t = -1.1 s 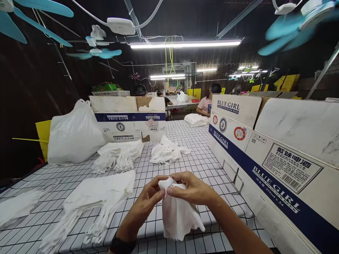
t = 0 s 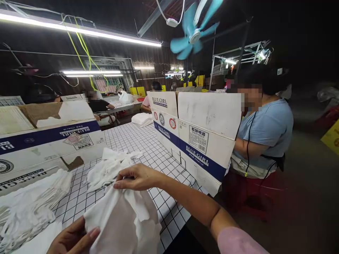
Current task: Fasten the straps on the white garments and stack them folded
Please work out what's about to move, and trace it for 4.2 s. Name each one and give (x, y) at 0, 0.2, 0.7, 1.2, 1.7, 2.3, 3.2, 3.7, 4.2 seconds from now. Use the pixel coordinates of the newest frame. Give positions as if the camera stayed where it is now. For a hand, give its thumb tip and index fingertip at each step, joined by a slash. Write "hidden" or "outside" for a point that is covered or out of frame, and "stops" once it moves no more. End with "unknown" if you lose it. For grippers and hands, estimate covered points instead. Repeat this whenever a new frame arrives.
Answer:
white strappy camisole top: (123, 220) (126, 222) (118, 211) (146, 205) (148, 201) (148, 200) (132, 193) (97, 236) (89, 227)
right hand: (110, 194)/(119, 189) (112, 183)/(120, 181) (118, 169)/(127, 168) (139, 175)/(146, 175) (154, 175)/(154, 172) (162, 171)/(158, 172) (154, 159)/(153, 156) unknown

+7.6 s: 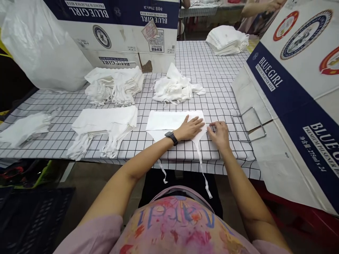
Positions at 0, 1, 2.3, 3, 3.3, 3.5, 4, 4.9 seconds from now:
left hand: (202, 130)/(206, 124) (207, 137)/(209, 123) (207, 175)/(210, 178) (208, 170)/(209, 175) (208, 170)/(212, 171) (204, 168)/(208, 161) (184, 131)/(188, 130) (189, 126)/(187, 128)
right hand: (208, 126)/(208, 126) (211, 191)/(205, 194) (214, 174)/(211, 171) (213, 153)/(211, 153) (218, 147)/(218, 147) (216, 145)/(216, 145) (201, 140)/(199, 141) (186, 126)/(187, 132)

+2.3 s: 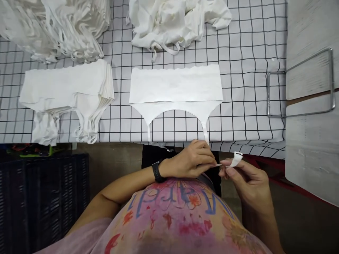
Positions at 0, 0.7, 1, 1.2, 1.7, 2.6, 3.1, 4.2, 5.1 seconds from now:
white strappy camisole top: (176, 90) (174, 90) (174, 91) (174, 91) (175, 90) (175, 87) (174, 86) (177, 89) (178, 97)
left hand: (214, 166)/(217, 169) (217, 161)/(216, 165) (215, 160)/(221, 160) (211, 158)/(219, 150) (186, 104)/(192, 101) (194, 96)/(191, 99) (197, 97)/(188, 102) (194, 97)/(191, 105) (143, 117)/(151, 115)
right hand: (224, 167)/(220, 161) (228, 139)/(224, 138) (241, 133)/(239, 132) (237, 130)/(235, 129) (212, 121)/(209, 121) (191, 97)/(192, 106) (191, 96)/(193, 105) (203, 106)/(200, 110) (160, 152)/(159, 145)

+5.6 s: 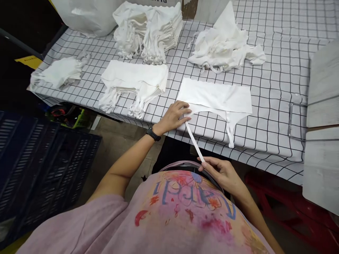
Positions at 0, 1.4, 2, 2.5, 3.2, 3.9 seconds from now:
left hand: (192, 119)/(192, 113) (196, 105)/(198, 102) (202, 97)/(201, 99) (202, 98)/(201, 102) (202, 97)/(200, 103) (202, 98)/(198, 105)
right hand: (201, 162)/(198, 169) (207, 125)/(205, 127) (204, 98)/(204, 105) (206, 97)/(207, 103) (205, 98)/(206, 103) (204, 99)/(204, 104)

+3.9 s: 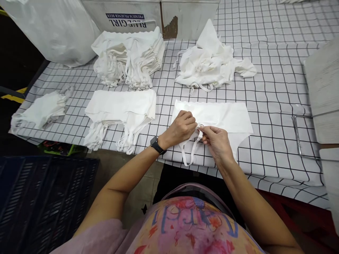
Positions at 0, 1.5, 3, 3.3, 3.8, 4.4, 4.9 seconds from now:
white strappy camisole top: (212, 121) (210, 121) (230, 93) (241, 82) (226, 88) (212, 52) (33, 203)
left hand: (197, 125)/(193, 131) (180, 115)/(183, 114) (153, 62)/(147, 53) (114, 4)/outside (100, 14)/(80, 1) unknown
right hand: (199, 127)/(200, 132) (248, 109)/(245, 109) (334, 74)/(336, 64) outside outside unknown

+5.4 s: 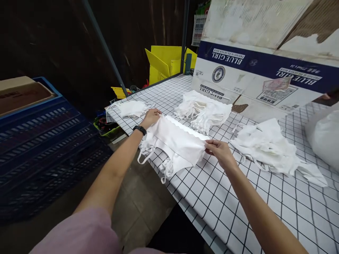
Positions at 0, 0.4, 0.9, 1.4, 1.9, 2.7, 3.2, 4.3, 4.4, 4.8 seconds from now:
white strappy camisole top: (177, 143) (181, 139) (183, 138) (182, 137) (182, 136) (183, 141) stops
left hand: (161, 117)/(162, 115) (167, 116)/(168, 113) (167, 119)/(169, 114) (165, 123)/(165, 120) (160, 124)/(159, 123) (148, 146)/(147, 146) (146, 146)/(148, 143) (144, 148)/(147, 145) (145, 149)/(147, 146) (142, 147)/(146, 147)
right hand: (203, 144)/(204, 142) (207, 139)/(206, 138) (208, 138)/(209, 136) (193, 152)/(190, 145) (187, 158)/(183, 149) (164, 155)/(159, 152) (159, 150)/(153, 147) (152, 148)/(149, 147) (154, 148)/(149, 147) (158, 145)/(152, 143)

